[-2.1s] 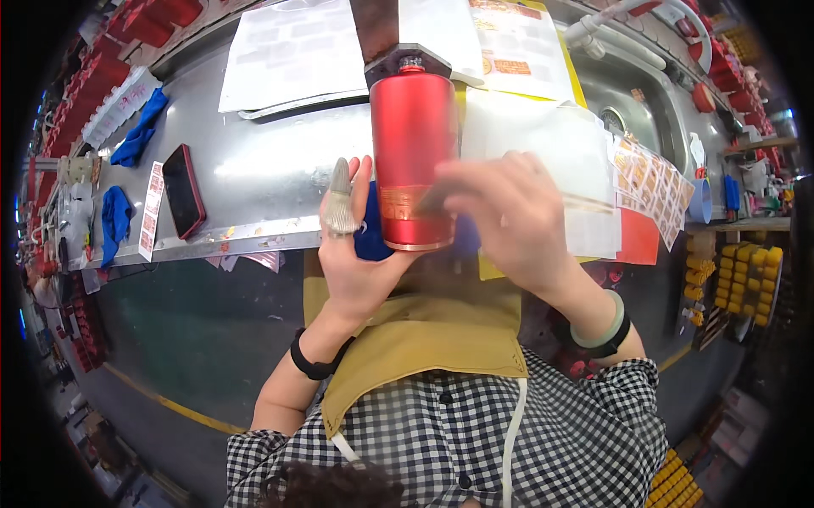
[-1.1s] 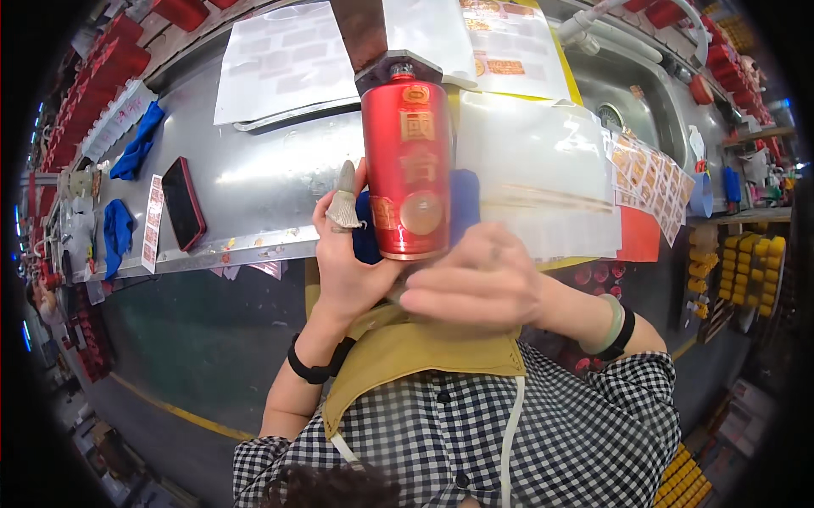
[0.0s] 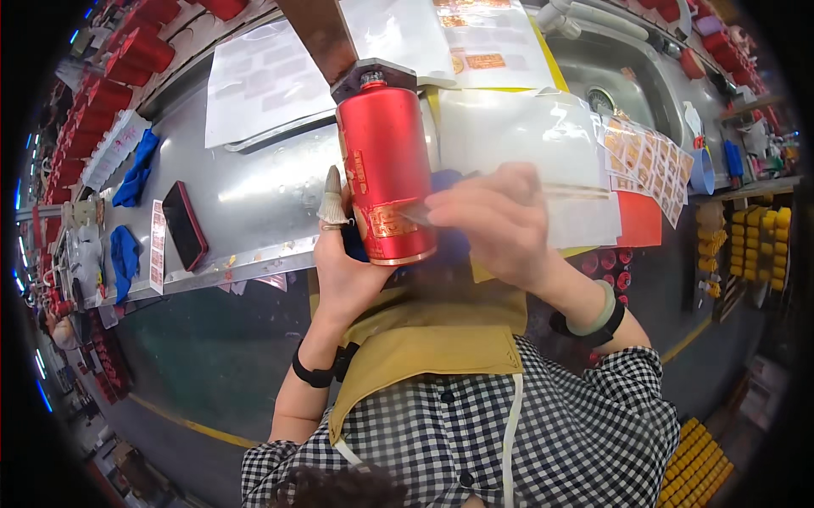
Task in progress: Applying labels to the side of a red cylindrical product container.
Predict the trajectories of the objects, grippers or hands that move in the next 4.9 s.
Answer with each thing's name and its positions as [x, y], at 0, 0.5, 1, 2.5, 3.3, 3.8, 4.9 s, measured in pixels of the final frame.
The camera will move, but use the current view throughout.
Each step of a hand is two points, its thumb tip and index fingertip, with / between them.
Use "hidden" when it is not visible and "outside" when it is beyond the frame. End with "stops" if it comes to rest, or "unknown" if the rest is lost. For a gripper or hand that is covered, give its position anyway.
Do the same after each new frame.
dark flat squeegee: [420, 212] [403, 278] [561, 215] [502, 216] hidden hidden hidden
left hand: [417, 243]/[336, 167] [410, 242]/[340, 168] [421, 249]/[339, 174] [410, 251]/[348, 182] [413, 249]/[350, 183] [411, 251]/[348, 182] [429, 253]/[350, 172]
right hand: [454, 238]/[434, 225] [445, 261]/[434, 257] [518, 210]/[540, 191] [486, 232]/[491, 205] [483, 224]/[488, 205] [483, 212]/[489, 203] [585, 75]/[588, 72]

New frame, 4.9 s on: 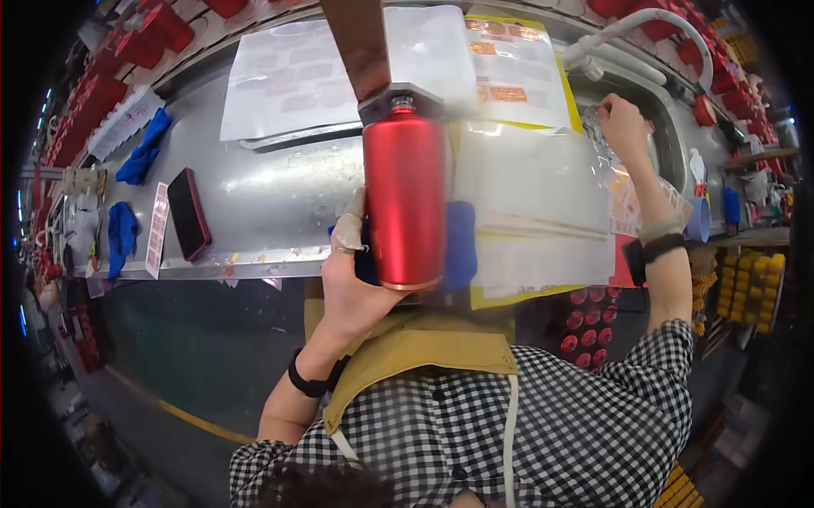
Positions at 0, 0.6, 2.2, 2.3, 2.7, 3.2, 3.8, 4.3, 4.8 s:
dark flat squeegee: hidden hidden hidden hidden hidden [457, 213] [434, 249] [431, 251] [474, 240]
left hand: [432, 276]/[365, 190] [401, 209]/[359, 147] [405, 204]/[378, 143] [400, 199]/[377, 141] [415, 211]/[380, 148] [397, 201]/[378, 150] [399, 201]/[378, 149] [400, 203]/[378, 147] [381, 192]/[370, 149]
right hand: [600, 113]/[603, 110] [445, 162]/[418, 130] [411, 154]/[442, 144] [412, 152]/[443, 144] [411, 152]/[441, 146] [466, 195]/[458, 168] [431, 246]/[429, 225] [428, 246]/[427, 223] [435, 171]/[443, 174]

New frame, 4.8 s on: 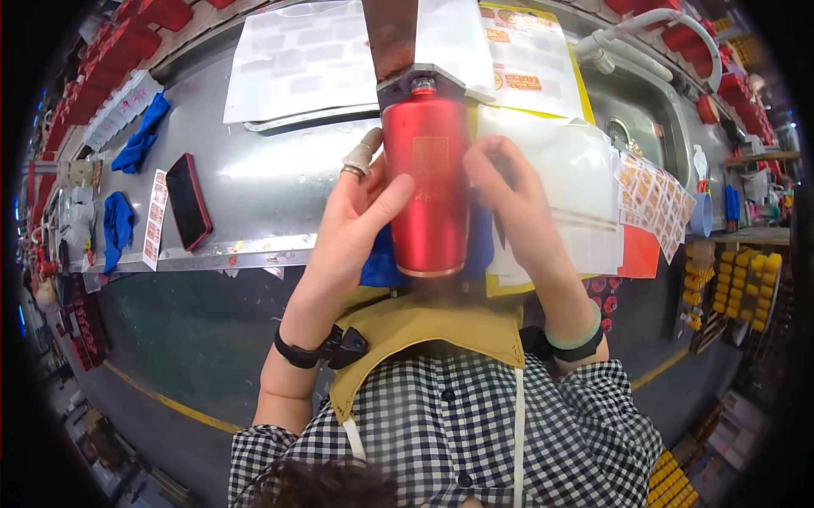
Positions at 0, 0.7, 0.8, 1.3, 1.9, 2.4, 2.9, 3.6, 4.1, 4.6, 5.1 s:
dark flat squeegee: [497, 226] [491, 184] [490, 178] [484, 143] [474, 142] [466, 142] [402, 78] [413, 286] [404, 86] [492, 57] [567, 148]
right hand: [460, 154]/[464, 159] [442, 161]/[464, 161] [442, 162]/[463, 162] [486, 145]/[476, 112] [444, 200]/[423, 185] [469, 150]/[460, 131] [419, 130]/[413, 112] [449, 277]/[428, 280] [438, 93]/[429, 81] [493, 64]/[496, 48] [562, 140]/[582, 117]

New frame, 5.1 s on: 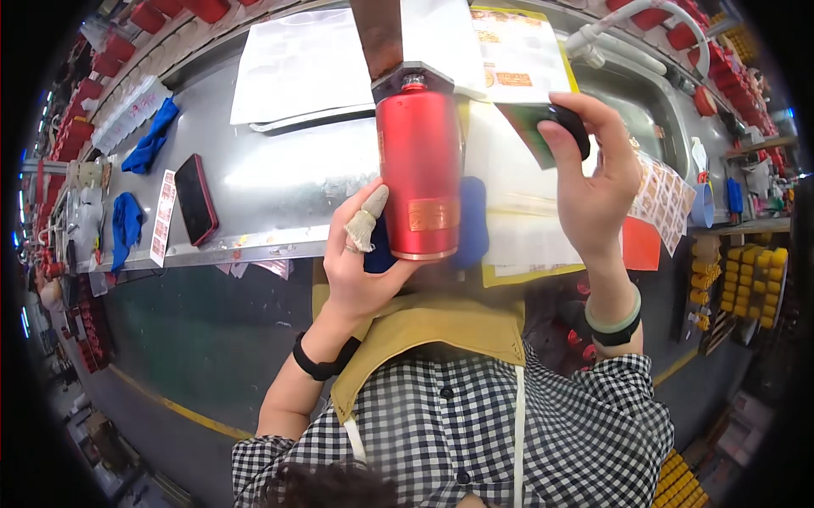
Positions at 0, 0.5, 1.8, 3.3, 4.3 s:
dark flat squeegee: [544, 130] [537, 169] [511, 199] [441, 160] [427, 169]
left hand: [424, 248]/[386, 191] [420, 243]/[400, 206] [425, 248]/[388, 192] [423, 248]/[370, 180] [407, 250]/[370, 183]
right hand: [540, 123]/[556, 98] [536, 161]/[551, 139] [500, 204]/[503, 183] [461, 189]/[456, 176] [456, 184]/[444, 177]

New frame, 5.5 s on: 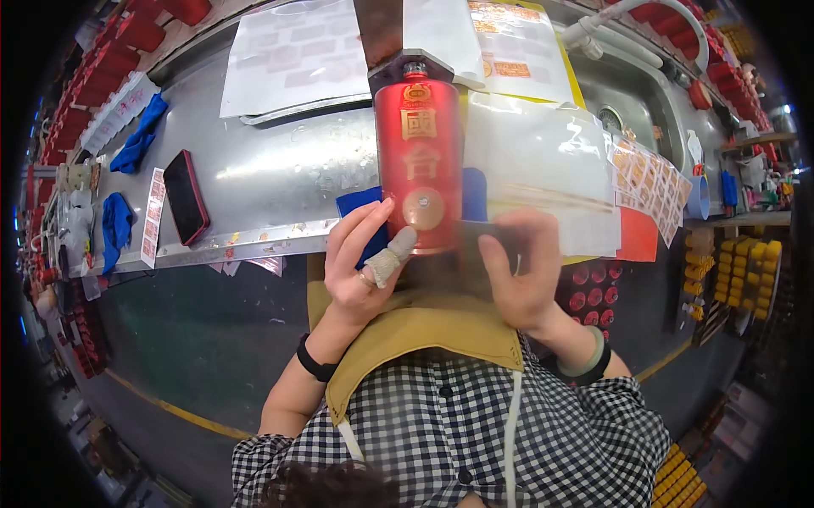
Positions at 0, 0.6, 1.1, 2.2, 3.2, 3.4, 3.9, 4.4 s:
dark flat squeegee: [490, 245] [478, 247] [494, 239] [492, 197] [442, 207] [421, 272] [446, 207] [410, 133]
left hand: [408, 248]/[401, 223] [408, 242]/[416, 237] [430, 255]/[394, 179] [444, 250]/[374, 167] [401, 239]/[366, 172] [407, 242]/[376, 179] [409, 238]/[364, 169] [429, 243]/[376, 173]
right hand: [473, 242]/[491, 223] [489, 231]/[488, 217] [504, 223]/[497, 209] [492, 204]/[492, 168] [468, 231]/[452, 220] [458, 260]/[446, 255] [477, 218]/[471, 211] [427, 137]/[423, 114]

